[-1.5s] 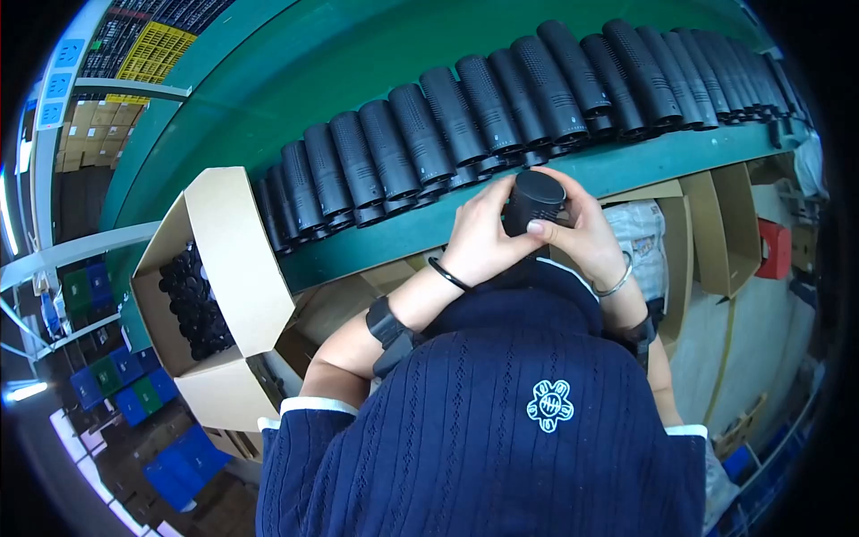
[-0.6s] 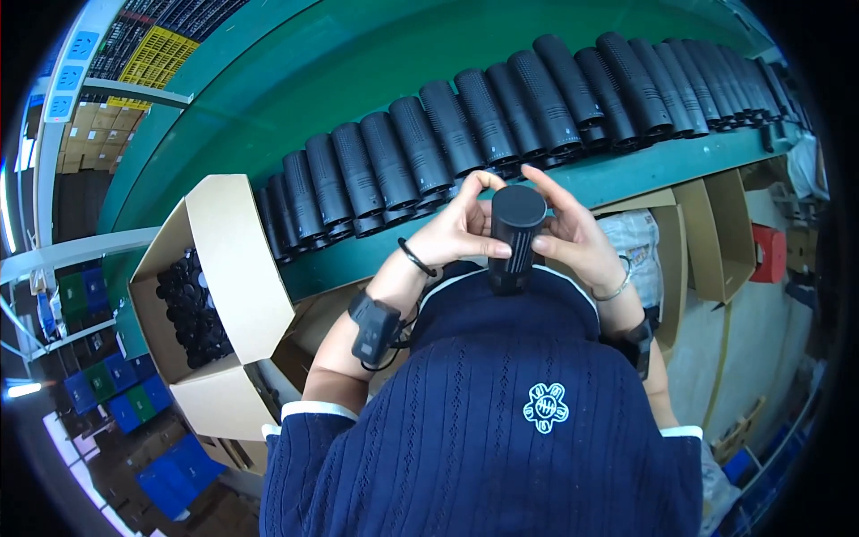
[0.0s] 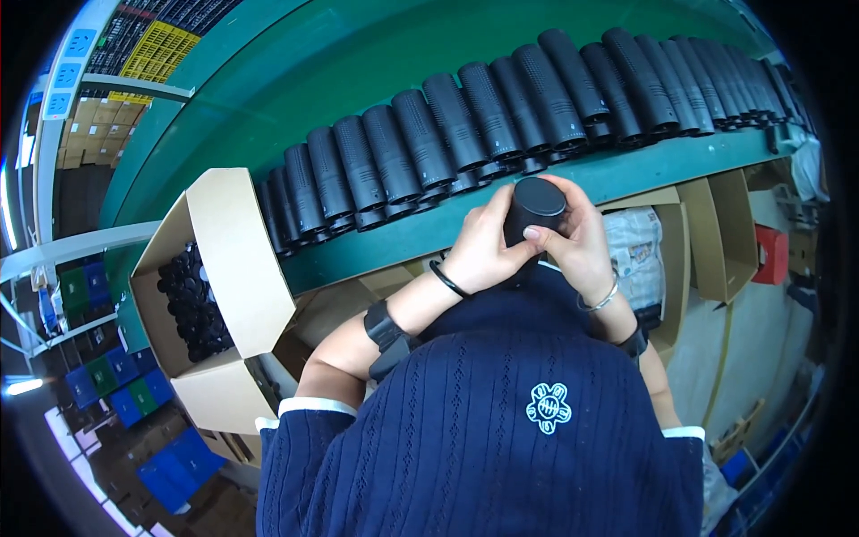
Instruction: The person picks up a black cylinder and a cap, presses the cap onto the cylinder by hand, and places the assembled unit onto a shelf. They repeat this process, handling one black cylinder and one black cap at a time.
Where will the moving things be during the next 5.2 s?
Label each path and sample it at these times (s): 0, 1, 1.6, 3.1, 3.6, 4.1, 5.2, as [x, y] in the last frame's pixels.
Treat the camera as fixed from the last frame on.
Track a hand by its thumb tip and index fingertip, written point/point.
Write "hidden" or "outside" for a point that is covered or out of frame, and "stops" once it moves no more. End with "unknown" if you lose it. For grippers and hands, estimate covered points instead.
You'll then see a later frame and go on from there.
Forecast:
black capped cylinder: [533, 217] [538, 217] [490, 239] [564, 244] [568, 244] [562, 236] [554, 226]
left hand: [542, 243]/[526, 190] [546, 235]/[536, 184] [498, 254]/[512, 208] [576, 221]/[568, 206] [579, 235]/[573, 215] [578, 238]/[569, 199] [563, 233]/[553, 199]
right hand: [526, 230]/[536, 179] [538, 222]/[544, 173] [532, 232]/[517, 204] [564, 238]/[564, 184] [573, 241]/[574, 194] [583, 214]/[573, 185] [566, 212]/[569, 178]

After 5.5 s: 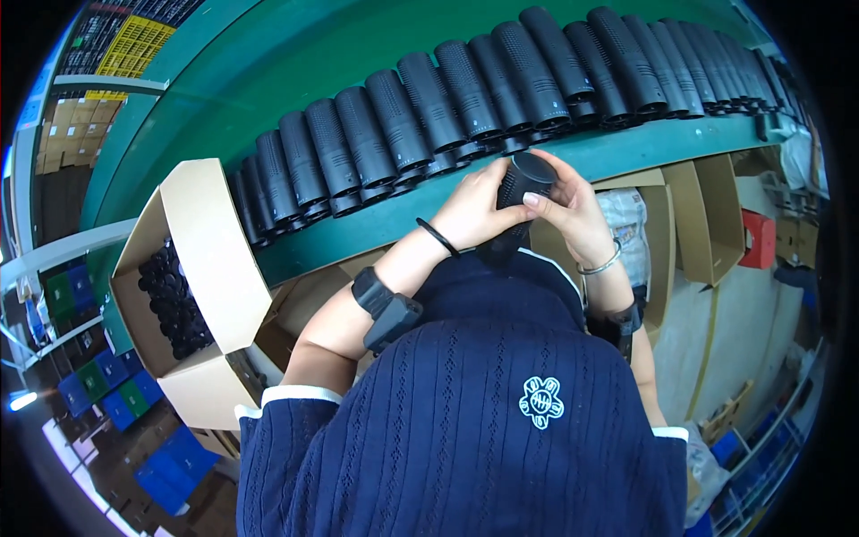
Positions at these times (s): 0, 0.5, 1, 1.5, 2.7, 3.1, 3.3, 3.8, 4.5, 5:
black capped cylinder: [518, 204] [519, 209] [532, 206] [533, 210] [531, 203] [531, 210] [522, 209] [518, 203] [516, 204] [505, 192]
left hand: [535, 214]/[514, 172] [528, 210]/[520, 178] [550, 227]/[531, 176] [551, 227]/[543, 184] [546, 220]/[530, 169] [537, 228]/[549, 176] [534, 222]/[528, 169] [529, 228]/[517, 181] [525, 228]/[519, 174] [522, 212]/[507, 154]
right hand: [526, 201]/[531, 153] [531, 194]/[534, 154] [541, 207]/[542, 159] [553, 210]/[556, 158] [531, 199]/[539, 157] [552, 206]/[545, 158] [529, 193]/[534, 151] [517, 210]/[528, 166] [513, 220]/[524, 160] [526, 201]/[532, 140]

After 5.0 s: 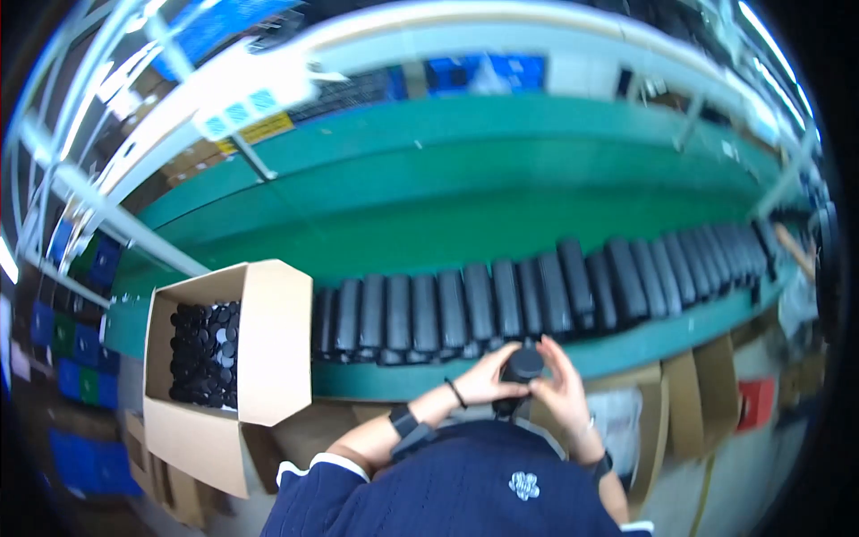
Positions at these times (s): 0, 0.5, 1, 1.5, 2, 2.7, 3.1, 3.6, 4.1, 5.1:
black capped cylinder: [518, 376] [433, 375] [257, 215] [198, 32] [217, 45] stops
black capped cylinder: hidden outside outside outside outside outside [416, 116] [444, 344] [450, 345] [459, 367]
left hand: [527, 392]/[526, 348] [454, 376]/[439, 333] [322, 331]/[260, 271] [283, 317]/[285, 313] unknown
right hand: [531, 384]/[546, 340] [521, 391]/[514, 373] [352, 231]/[262, 151] [212, 30]/[188, 43] [227, 46]/[210, 49] outside [478, 280]/[520, 204] [455, 361]/[468, 317] [604, 496]/[607, 489] [472, 376]/[469, 348]

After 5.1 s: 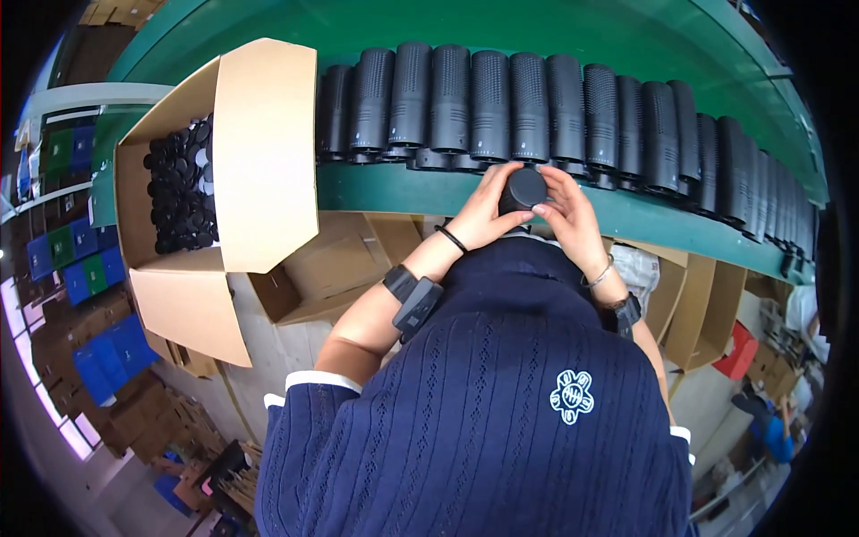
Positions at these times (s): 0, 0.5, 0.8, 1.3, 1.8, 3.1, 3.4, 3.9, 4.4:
black capped cylinder: [522, 192] [522, 185] [458, 174] [469, 177] [491, 167] [490, 188] [483, 181] [439, 180] [504, 176]
black ribbed cylinder: [529, 106] [529, 106] [529, 106] [565, 104] [600, 86] hidden hidden hidden hidden
black ribbed cylinder: [490, 103] [490, 103] [490, 103] [490, 103] [490, 103] [490, 103] [490, 103] [494, 93] [801, 203]
left hand: [531, 219]/[519, 166] [535, 192]/[524, 135] [444, 148]/[450, 118] [462, 151]/[466, 126] [489, 140]/[489, 115] [488, 153]/[477, 124] [470, 145]/[478, 127] [397, 140]/[424, 124] [479, 125]/[499, 119]
right hand: [538, 208]/[538, 170] [530, 213]/[544, 150] [565, 176]/[566, 140] [530, 155]/[521, 123] [639, 155]/[643, 115] [798, 212]/[799, 200] [582, 176]/[576, 146] [510, 128]/[538, 86] [794, 237]/[812, 224]

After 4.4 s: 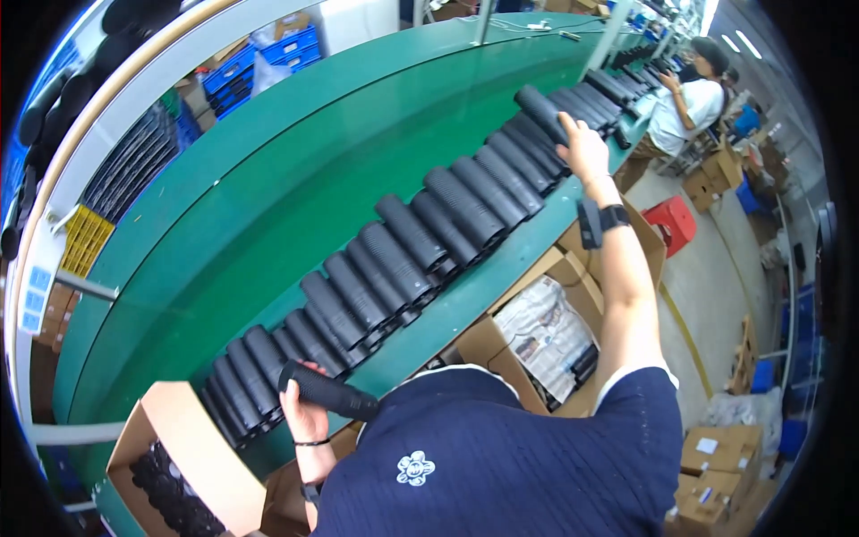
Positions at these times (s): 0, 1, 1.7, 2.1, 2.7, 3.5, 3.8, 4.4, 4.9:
black capped cylinder: [329, 392] [299, 433] [336, 389] [344, 393] [312, 442] [309, 431] [302, 441] [349, 379] [376, 403]
black ribbed cylinder: [267, 357] [264, 361] [585, 92] hidden hidden hidden hidden hidden hidden
black ribbed cylinder: [251, 375] [251, 375] [251, 375] [251, 375] [251, 375] [245, 366] [244, 365] [600, 73] hidden
left hand: [286, 382]/[299, 362] [268, 438]/[268, 410] [305, 387]/[306, 363] [316, 395]/[308, 372] [319, 441]/[294, 422] [283, 439]/[273, 408] [271, 453]/[267, 417] [332, 380]/[323, 352] [369, 397]/[339, 379]
right hand: [563, 146]/[561, 114] [281, 382]/[281, 329] [591, 115]/[604, 95] [572, 124]/[571, 106] [271, 401]/[260, 352] [252, 398]/[260, 349] [252, 392]/[257, 353] [599, 105]/[621, 84] [573, 116]/[573, 103]

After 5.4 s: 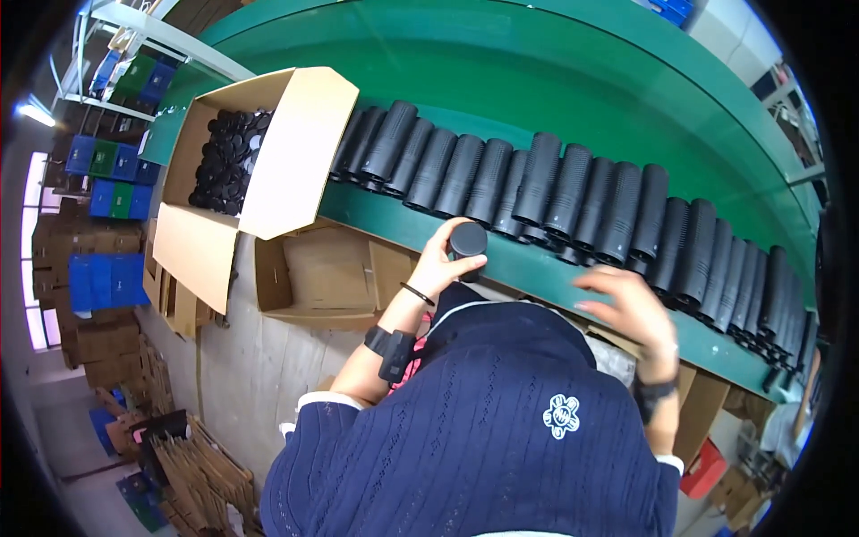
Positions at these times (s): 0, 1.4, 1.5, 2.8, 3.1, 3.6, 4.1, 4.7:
black capped cylinder: [466, 244] [418, 217] [418, 217] [425, 231] [416, 226] [432, 219] [430, 222] [415, 224]
left hand: [483, 262]/[473, 224] [424, 239]/[421, 197] [426, 239]/[423, 198] [433, 216]/[445, 202] [420, 238]/[430, 204] [439, 243]/[438, 197] [426, 238]/[433, 202] [414, 249]/[424, 205]
right hand: [582, 309]/[581, 286] [565, 203]/[594, 155] [574, 207]/[601, 161] [451, 221]/[452, 207] [450, 232]/[448, 227] [433, 227]/[442, 202] [419, 238]/[439, 202] [430, 227]/[432, 209]

